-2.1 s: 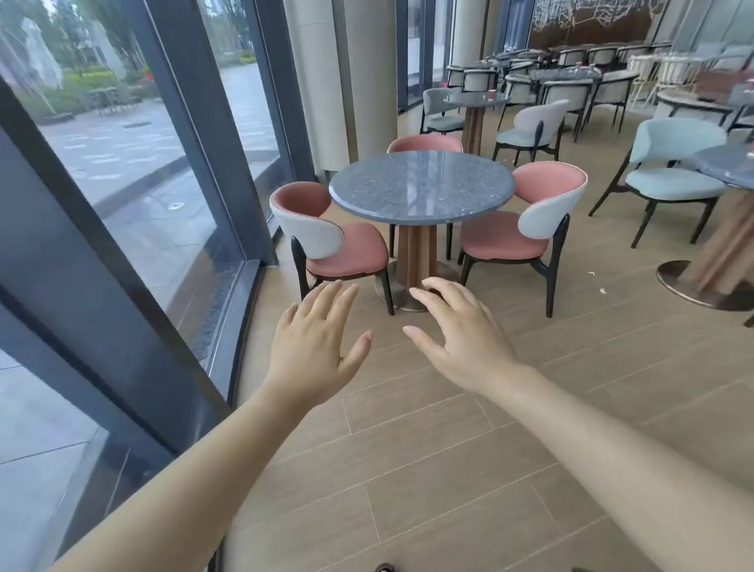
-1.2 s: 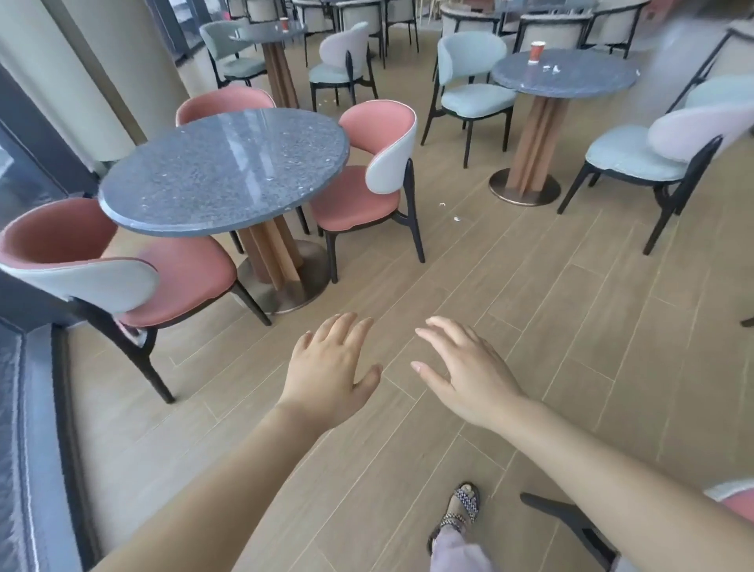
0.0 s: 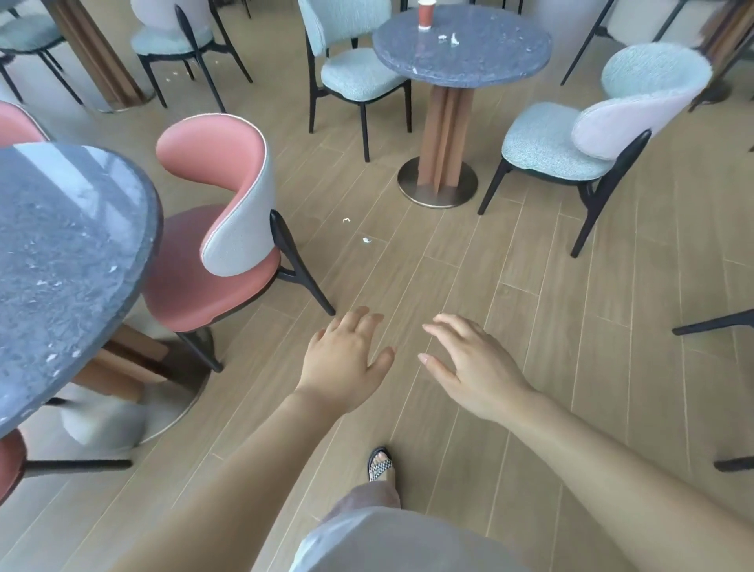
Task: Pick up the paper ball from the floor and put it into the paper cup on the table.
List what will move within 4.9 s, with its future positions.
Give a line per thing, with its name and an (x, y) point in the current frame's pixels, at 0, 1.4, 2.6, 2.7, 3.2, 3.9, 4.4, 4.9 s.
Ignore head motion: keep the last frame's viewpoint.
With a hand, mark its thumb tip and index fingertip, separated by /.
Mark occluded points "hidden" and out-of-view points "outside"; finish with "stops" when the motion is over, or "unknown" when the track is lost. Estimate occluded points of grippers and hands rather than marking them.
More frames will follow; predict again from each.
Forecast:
crumpled white paper ball: (366, 239) (366, 239) (366, 239) (366, 239) (367, 241) (354, 221) (361, 227) (356, 227)
left hand: (390, 348)/(381, 315) (377, 97)/(371, 100) (359, 190)/(355, 190) (360, 204)/(357, 204) (367, 241)/(366, 239) (354, 221)/(352, 220) (364, 230)/(358, 223) (353, 237)/(349, 232)
right hand: (422, 353)/(425, 324) (386, 91)/(385, 90) (368, 184)/(366, 184) (369, 198)/(367, 198) (371, 227)/(370, 226) (376, 224)/(375, 222) (376, 223)/(375, 221) (363, 229)/(354, 225)

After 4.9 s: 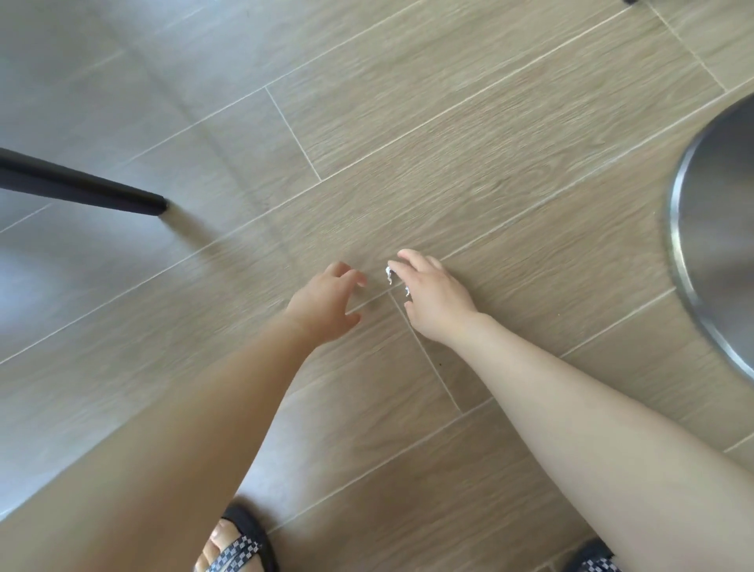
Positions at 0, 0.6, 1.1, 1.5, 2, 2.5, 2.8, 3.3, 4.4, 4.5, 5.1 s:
crumpled white paper ball: (394, 278) (423, 292) hidden hidden hidden hidden hidden hidden hidden hidden hidden
left hand: (358, 314)/(363, 279) (389, 300)/(391, 282) unknown
right hand: (414, 300)/(393, 264) (429, 293)/(415, 287) unknown

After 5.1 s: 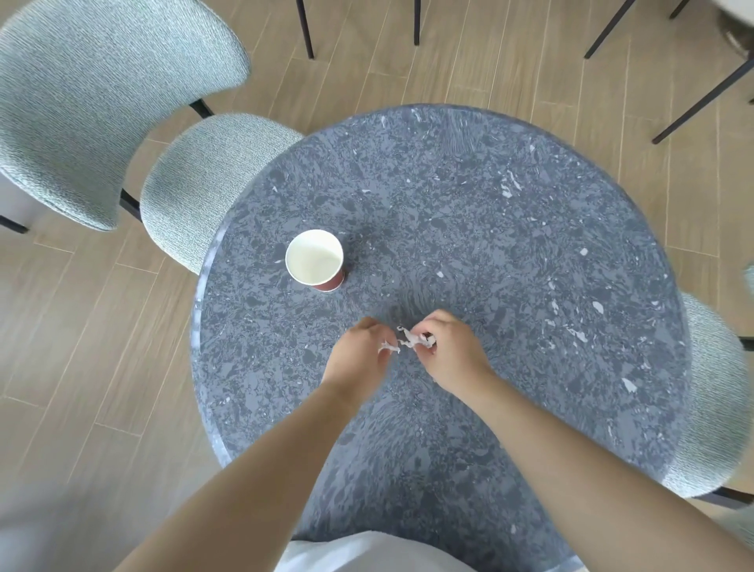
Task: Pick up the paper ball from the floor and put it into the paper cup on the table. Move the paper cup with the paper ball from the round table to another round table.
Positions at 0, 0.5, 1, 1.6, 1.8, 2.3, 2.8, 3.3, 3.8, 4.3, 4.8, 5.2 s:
red paper cup: (317, 261) (317, 261) (326, 276) (346, 314) (347, 314) (331, 286) (327, 287) (332, 291) (390, 324) (370, 431) outside outside
crumpled white paper ball: (417, 340) (390, 302) (385, 289) (360, 296) hidden hidden hidden hidden hidden hidden hidden hidden
white paper wad with tail: (388, 347) (323, 251) hidden hidden hidden hidden hidden hidden hidden hidden hidden hidden
left hand: (383, 346)/(394, 344) (325, 259)/(329, 239) (316, 300)/(334, 290) (325, 339)/(333, 319) (339, 349)/(332, 293) (342, 308)/(316, 255) (344, 312)/(316, 254) (351, 315)/(319, 258) (413, 361)/(383, 285) (409, 477)/(351, 398) outside outside
right hand: (415, 341)/(411, 333) (389, 307)/(384, 295) (385, 295)/(380, 283) (362, 307)/(354, 283) (368, 316)/(362, 291) (384, 326)/(380, 309) (368, 337)/(364, 331) (373, 301)/(375, 305) (434, 325)/(420, 324) (429, 442)/(399, 442) outside outside

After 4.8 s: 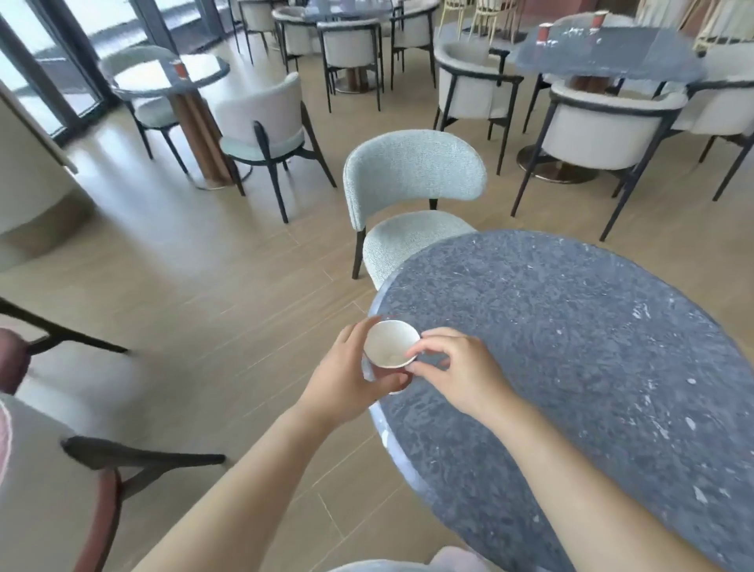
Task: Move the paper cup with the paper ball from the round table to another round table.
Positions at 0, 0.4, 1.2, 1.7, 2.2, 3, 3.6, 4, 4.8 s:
red paper cup: (391, 351) (196, 478) outside outside (93, 371) outside outside outside outside
left hand: (410, 377)/(387, 320) (210, 495)/(180, 448) outside outside (103, 376)/(34, 353) outside outside outside outside
right hand: (406, 368)/(405, 358) (222, 481)/(214, 460) outside outside (119, 359)/(102, 348) outside outside outside outside

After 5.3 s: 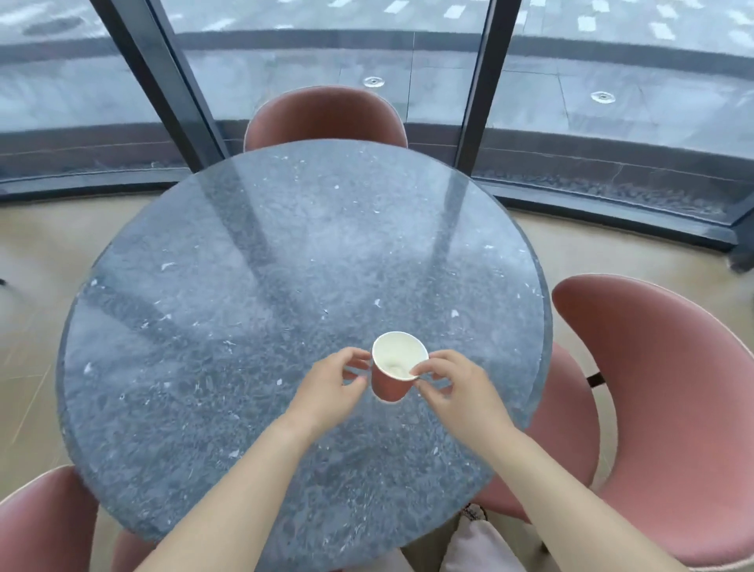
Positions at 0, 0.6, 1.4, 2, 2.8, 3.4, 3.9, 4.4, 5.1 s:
red paper cup: (397, 366) (378, 315) (384, 311) (427, 329) outside hidden hidden hidden hidden
left hand: (364, 374)/(374, 361) (328, 316)/(322, 313) (324, 308)/(324, 312) (422, 317)/(421, 314) outside unknown
right hand: (414, 383)/(409, 377) (390, 337)/(387, 331) (395, 331)/(393, 325) (436, 347)/(433, 341) outside unknown

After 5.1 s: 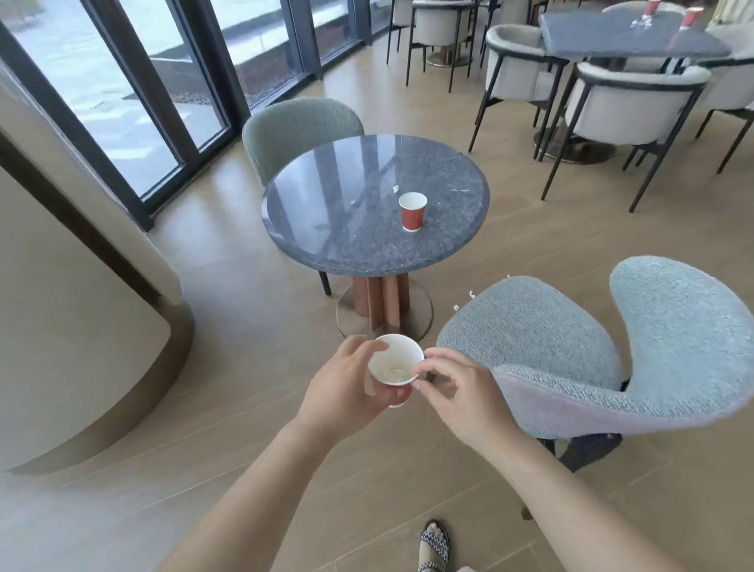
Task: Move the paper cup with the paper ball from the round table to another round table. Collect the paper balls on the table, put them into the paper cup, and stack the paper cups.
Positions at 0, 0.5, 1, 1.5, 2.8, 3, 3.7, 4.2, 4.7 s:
red paper cup: (395, 367) (397, 265) (418, 170) (425, 165) (433, 184) (433, 185) (439, 180) (447, 193) (454, 198)
red paper cup: (412, 211) (412, 211) (412, 211) (412, 211) (412, 211) (412, 211) (412, 211) (410, 204) (433, 196)
left hand: (406, 386)/(386, 343) (404, 280)/(389, 275) (392, 194)/(396, 167) (398, 191)/(401, 176) (397, 185)/(400, 181) (397, 194)/(401, 192) (411, 182)/(416, 179) (415, 203)/(422, 205) (427, 189)/(436, 193)
right hand: (415, 385)/(411, 376) (410, 280)/(407, 272) (424, 185)/(424, 178) (431, 177)/(432, 174) (438, 193)/(436, 191) (438, 195)/(436, 191) (444, 186)/(444, 186) (451, 198)/(451, 197) (455, 204)/(457, 203)

